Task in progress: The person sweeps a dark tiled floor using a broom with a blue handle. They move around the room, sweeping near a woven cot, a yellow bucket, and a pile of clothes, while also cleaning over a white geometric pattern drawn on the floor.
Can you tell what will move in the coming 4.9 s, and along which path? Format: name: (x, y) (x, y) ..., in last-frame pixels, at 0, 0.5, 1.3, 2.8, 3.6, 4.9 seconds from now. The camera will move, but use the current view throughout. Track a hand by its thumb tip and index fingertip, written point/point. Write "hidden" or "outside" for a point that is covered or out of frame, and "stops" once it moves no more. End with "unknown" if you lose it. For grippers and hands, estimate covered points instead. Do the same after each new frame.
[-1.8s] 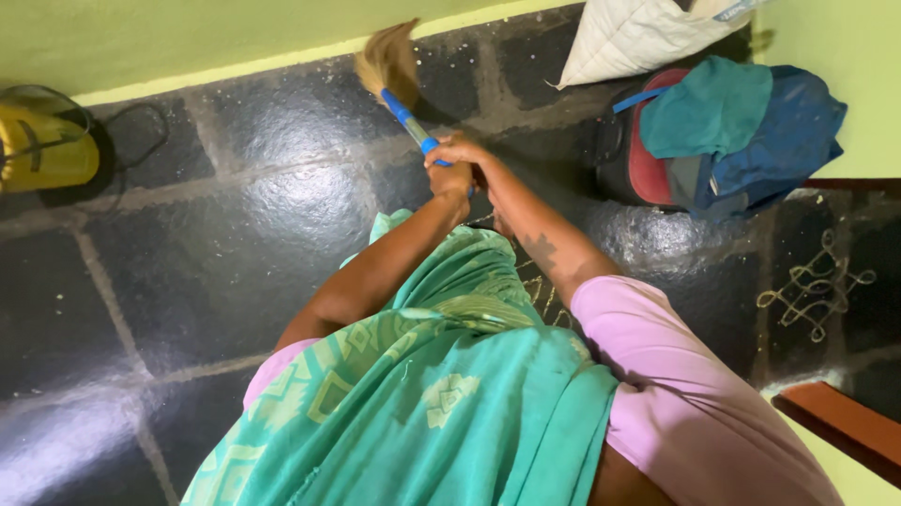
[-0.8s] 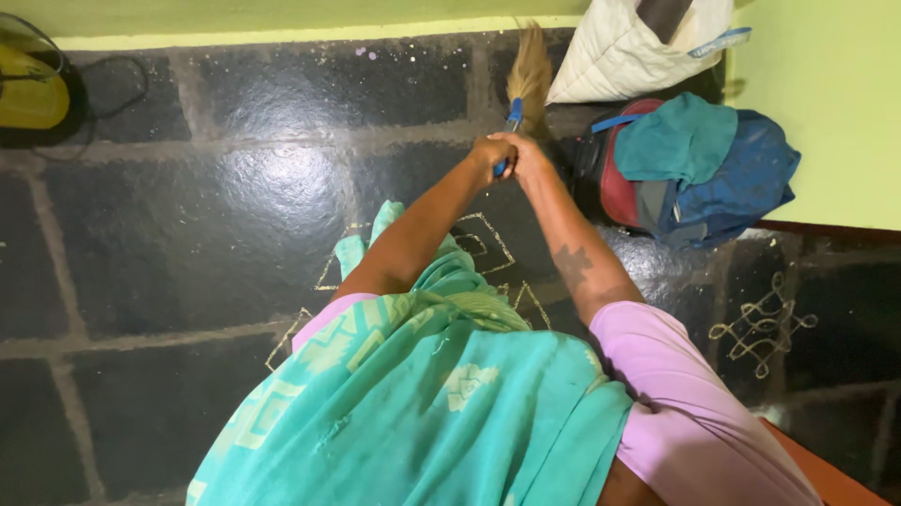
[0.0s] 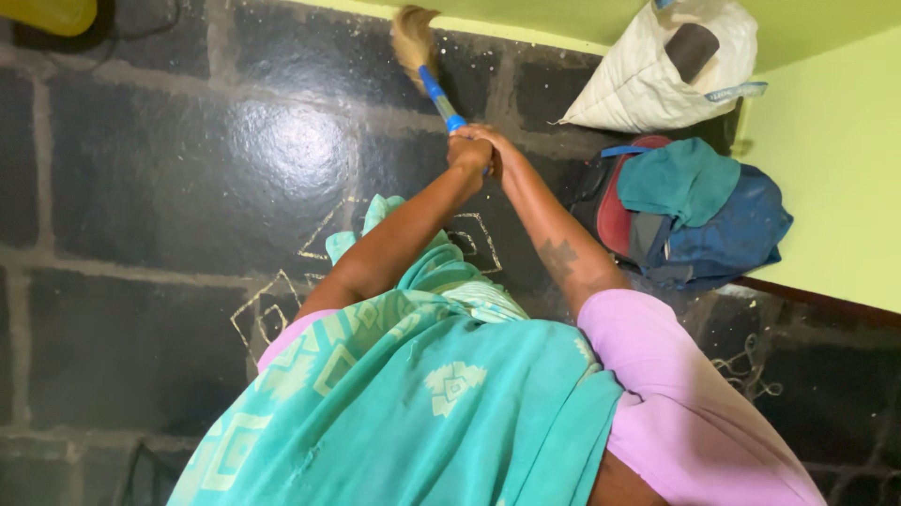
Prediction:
grass broom with blue handle: (431, 84) (451, 112) (244, 171) (153, 179) (176, 89) (24, 217)
left hand: (482, 141)/(469, 139) (475, 160)/(476, 160) (304, 211)/(297, 210) (219, 231)/(221, 224) (213, 129)/(216, 130) (124, 218)/(123, 217)
right hand: (458, 137)/(458, 142) (444, 146)/(446, 154) (269, 217)/(275, 214) (190, 226)/(201, 223) (172, 133)/(184, 136) (100, 237)/(108, 230)

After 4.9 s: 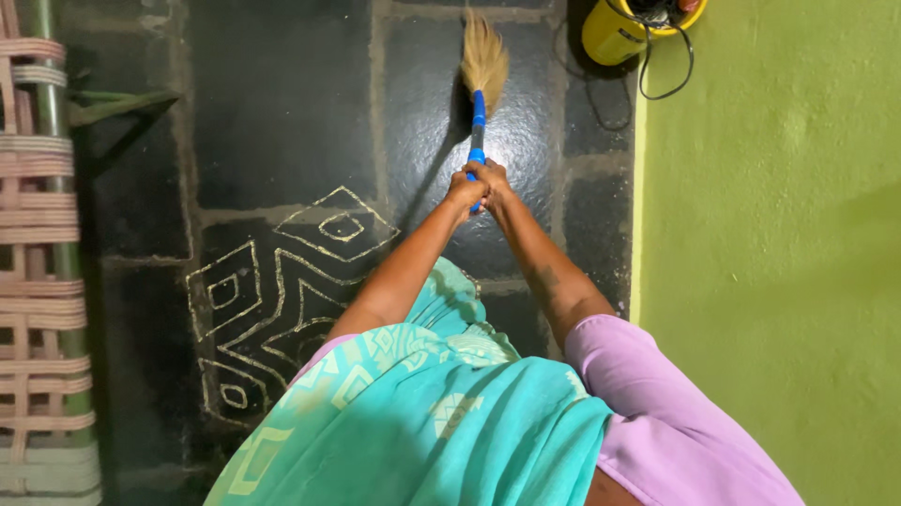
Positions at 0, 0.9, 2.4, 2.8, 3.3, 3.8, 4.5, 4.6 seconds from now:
grass broom with blue handle: (479, 108) (397, 171) (306, 167) (329, 198) (275, 194) (273, 264) (233, 228) (225, 260)
left hand: (486, 188)/(486, 184) (388, 227)/(388, 224) (351, 236)/(341, 222) (365, 233)/(365, 228) (370, 232)/(342, 237) (351, 238)/(349, 246) (342, 229)/(321, 245) (333, 237)/(323, 257)
right hand: (465, 166)/(469, 166) (368, 204)/(372, 213) (333, 213)/(332, 221) (338, 222)/(334, 238) (340, 236)/(339, 235) (341, 264)/(341, 263) (317, 249)/(311, 240) (313, 265)/(307, 257)

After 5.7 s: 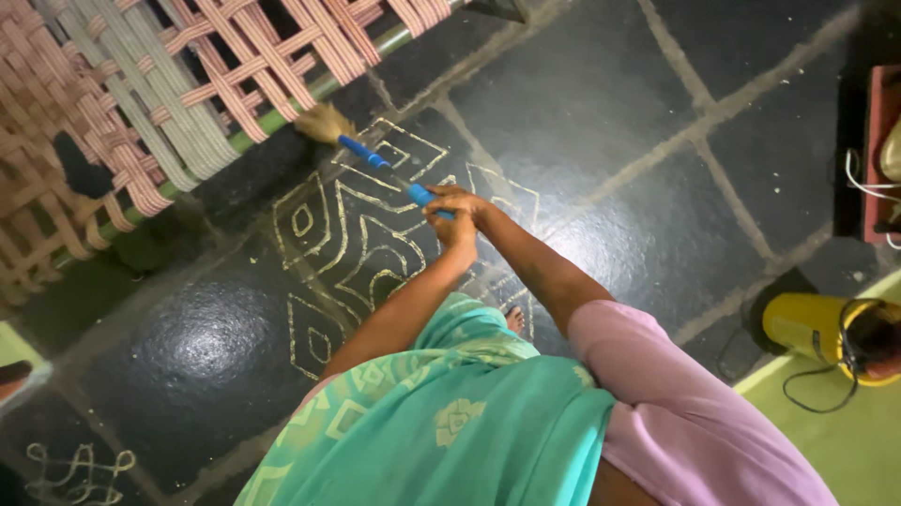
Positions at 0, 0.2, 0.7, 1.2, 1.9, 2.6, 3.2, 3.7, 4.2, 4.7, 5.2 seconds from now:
grass broom with blue handle: (363, 152) (362, 144) (473, 96) (520, 143) (574, 216) (650, 252) (592, 273) (586, 188) (619, 258) (611, 261) (641, 204)
left hand: (466, 205)/(434, 208) (447, 188)/(426, 185) (496, 180)/(492, 171) (554, 225)/(551, 219) (624, 284)/(614, 268) (621, 317)/(621, 303) (531, 271)/(531, 268) (533, 235)/(533, 222) (559, 271)/(566, 259) (559, 268)/(560, 260) (594, 263)/(594, 242)
right hand: (427, 210)/(423, 190) (409, 196)/(410, 178) (467, 164)/(471, 169) (524, 204)/(524, 210) (591, 264)/(587, 270) (614, 279)/(599, 278) (536, 234)/(519, 236) (530, 195)/(517, 197) (562, 237)/(551, 236) (562, 236)/(553, 235) (585, 227)/(578, 228)

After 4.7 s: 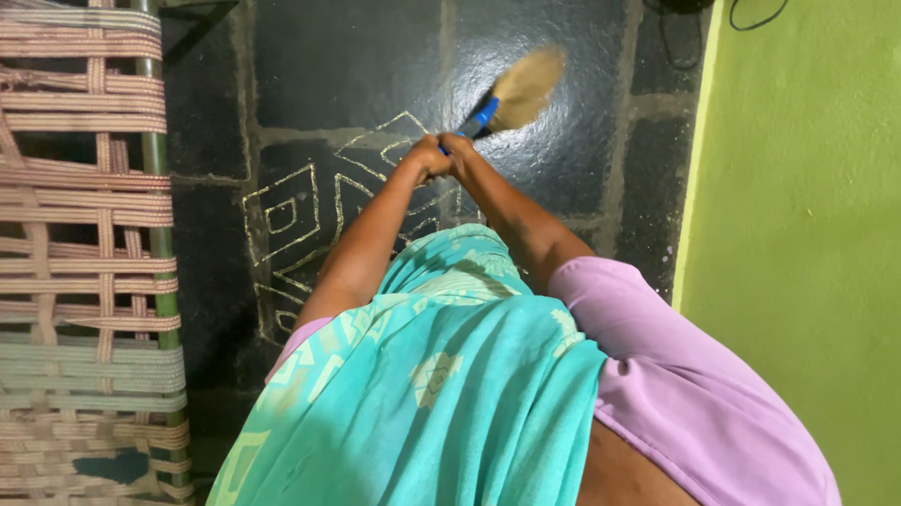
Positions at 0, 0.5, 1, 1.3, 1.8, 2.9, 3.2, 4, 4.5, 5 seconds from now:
grass broom with blue handle: (484, 112) (450, 47) (524, 98) (509, 42) outside outside outside outside outside outside
left hand: (454, 164)/(450, 156) (467, 134)/(452, 118) (494, 138)/(483, 128) (481, 102)/(474, 97) (545, 45)/(535, 20) outside outside outside outside outside
right hand: (432, 137)/(427, 144) (439, 111)/(437, 117) (474, 113)/(473, 117) (457, 85)/(458, 90) (520, 16)/(522, 21) outside outside outside outside outside

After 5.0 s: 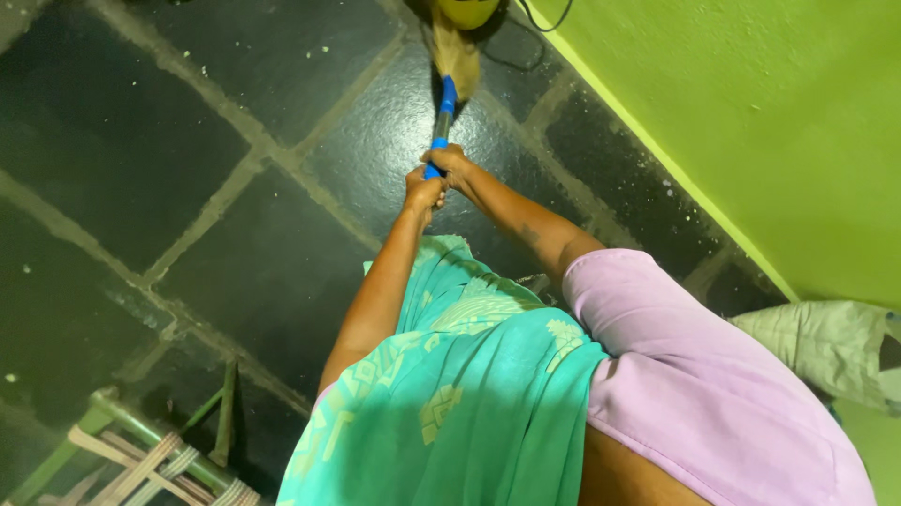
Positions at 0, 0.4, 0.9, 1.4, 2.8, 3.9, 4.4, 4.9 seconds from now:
grass broom with blue handle: (448, 96) (466, 105) (530, 87) (466, 103) (365, 68) (380, 24) (372, 37) outside
left hand: (446, 183)/(442, 171) (460, 186)/(458, 177) (501, 158)/(503, 149) (453, 179)/(450, 178) (404, 139)/(396, 132) (397, 91)/(395, 79) (400, 113)/(397, 110) (390, 71)/(380, 56)
right hand: (422, 157)/(425, 158) (437, 164)/(443, 165) (488, 129)/(492, 133) (430, 156)/(437, 158) (373, 133)/(378, 135) (375, 75)/(382, 86) (373, 99)/(381, 103) (364, 46)/(369, 55)

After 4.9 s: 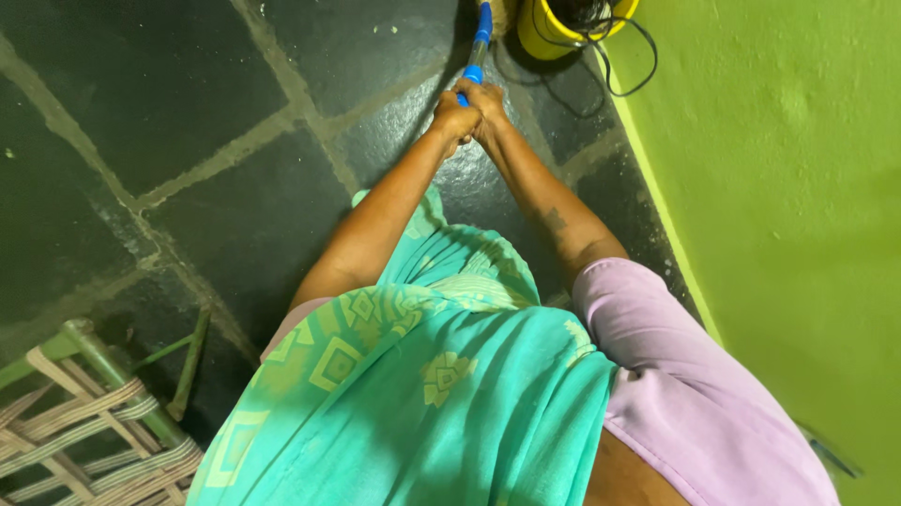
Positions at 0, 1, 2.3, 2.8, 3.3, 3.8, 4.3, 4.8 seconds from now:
grass broom with blue handle: (484, 25) outside outside outside outside outside outside outside
left hand: (475, 119)/(468, 97) outside outside outside outside outside outside outside
right hand: (456, 83)/(458, 92) outside outside outside outside outside outside outside

